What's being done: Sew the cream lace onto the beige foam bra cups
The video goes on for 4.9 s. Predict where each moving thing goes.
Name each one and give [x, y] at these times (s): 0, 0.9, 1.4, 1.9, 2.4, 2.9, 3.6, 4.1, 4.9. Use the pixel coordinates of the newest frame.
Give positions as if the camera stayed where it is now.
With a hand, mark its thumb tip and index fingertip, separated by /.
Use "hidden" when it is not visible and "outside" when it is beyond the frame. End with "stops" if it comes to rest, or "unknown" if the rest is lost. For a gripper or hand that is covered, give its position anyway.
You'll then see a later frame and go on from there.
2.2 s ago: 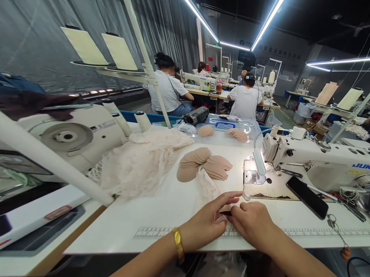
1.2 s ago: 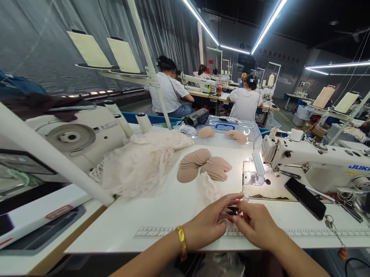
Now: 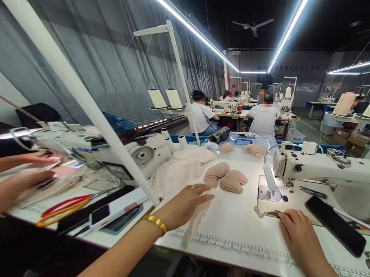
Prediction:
orange thread snips: [277, 215] [298, 204] stops
cream lace piece: [195, 218] [235, 232] [249, 229] [246, 229] [248, 225] [248, 225] [254, 232] [253, 194] [256, 193]
beige foam bra cup: hidden hidden hidden hidden [218, 164] [238, 187] [251, 234] hidden hidden
left hand: [194, 205]/[216, 200] [224, 213]/[232, 187] [247, 211]/[244, 211] [246, 210]/[235, 215] [232, 163]/[231, 156] [232, 179]/[230, 181] [258, 223]/[257, 215] unknown
right hand: [282, 221]/[278, 217] [241, 221]/[242, 228] [265, 225]/[264, 214] [261, 211]/[259, 221] [258, 204]/[264, 213] [265, 195]/[262, 205] [263, 215]/[260, 218] [268, 208]/[268, 215] [277, 210]/[270, 214]

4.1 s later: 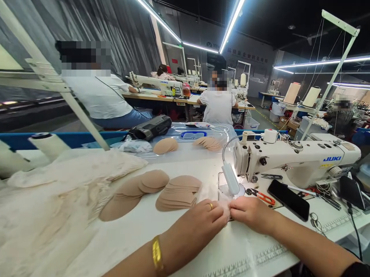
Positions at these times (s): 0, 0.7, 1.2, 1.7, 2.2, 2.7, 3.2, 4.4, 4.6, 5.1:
cream lace piece: [213, 202] [216, 201] [208, 198] [208, 199] [214, 199] [225, 205] [227, 205] [209, 237] [215, 251] [218, 260]
beige foam bra cup: hidden hidden hidden hidden hidden hidden hidden [213, 239] [220, 254] [223, 269]
right hand: [233, 211]/[233, 220] [242, 211]/[235, 219] [249, 219]/[234, 221] [251, 233]/[237, 229] [244, 209]/[235, 210] [247, 204]/[239, 206] [248, 204]/[240, 207] [219, 255]/[227, 218] [226, 272]/[235, 227] outside/[238, 243]

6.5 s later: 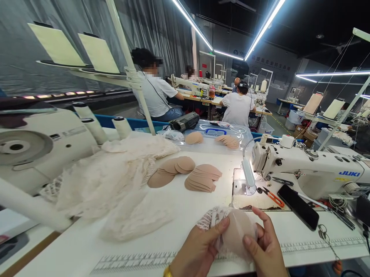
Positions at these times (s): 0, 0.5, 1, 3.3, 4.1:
cream lace piece: [231, 230] [236, 228] [236, 226] [242, 203] [248, 198]
beige foam bra cup: [238, 232] [240, 228] [242, 224] [243, 195] [247, 189]
right hand: [246, 237]/[252, 209] [257, 223]/[254, 208] [249, 226]/[246, 216] [258, 207]/[254, 213] [263, 193]/[257, 194]

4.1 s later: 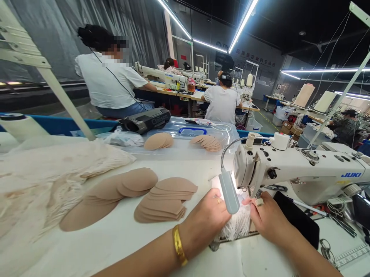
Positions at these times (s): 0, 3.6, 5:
cream lace piece: [235, 219] [228, 220] [222, 191]
beige foam bra cup: [234, 206] [228, 220] [222, 191]
left hand: [231, 205]/[235, 213] [222, 206]/[230, 215] unknown
right hand: [255, 208]/[247, 209] [249, 217]/[240, 219] outside

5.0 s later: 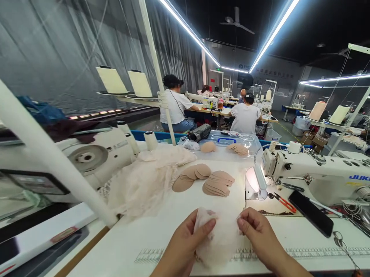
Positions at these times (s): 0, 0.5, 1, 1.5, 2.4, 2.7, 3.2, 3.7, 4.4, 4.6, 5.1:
cream lace piece: [217, 235] [233, 200] [237, 202] [237, 206] [246, 200] [239, 192] [240, 193] [241, 193] [248, 193] [248, 193] [250, 197]
beige foam bra cup: [223, 177] [223, 177] [225, 179] [236, 185] [245, 196] [244, 198] [251, 203] [253, 201] hidden hidden hidden
right hand: [236, 220]/[238, 229] [250, 198]/[250, 207] [256, 193]/[253, 202] [259, 190]/[253, 199] [261, 200]/[252, 205] [254, 206]/[251, 212] [265, 205]/[258, 208] [264, 206]/[257, 210] [267, 205]/[258, 205] [267, 205]/[260, 207] [266, 206]/[261, 208]

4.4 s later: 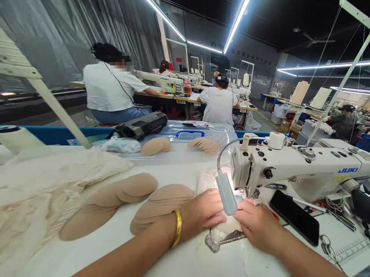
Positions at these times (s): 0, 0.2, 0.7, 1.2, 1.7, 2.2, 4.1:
cream lace piece: [219, 208] [219, 207] [222, 213] [220, 204] [193, 243] outside [235, 253]
beige foam bra cup: hidden hidden hidden hidden [203, 245] outside [230, 235]
left hand: [225, 214]/[225, 218] [225, 213]/[225, 218] [225, 210]/[227, 213] [217, 202]/[219, 212] outside/[162, 259] outside/[189, 258] [217, 262]/[226, 260]
right hand: [245, 219]/[232, 222] [245, 219]/[235, 224] [245, 220]/[237, 225] [239, 216]/[236, 219] [222, 245]/[229, 215] outside unknown

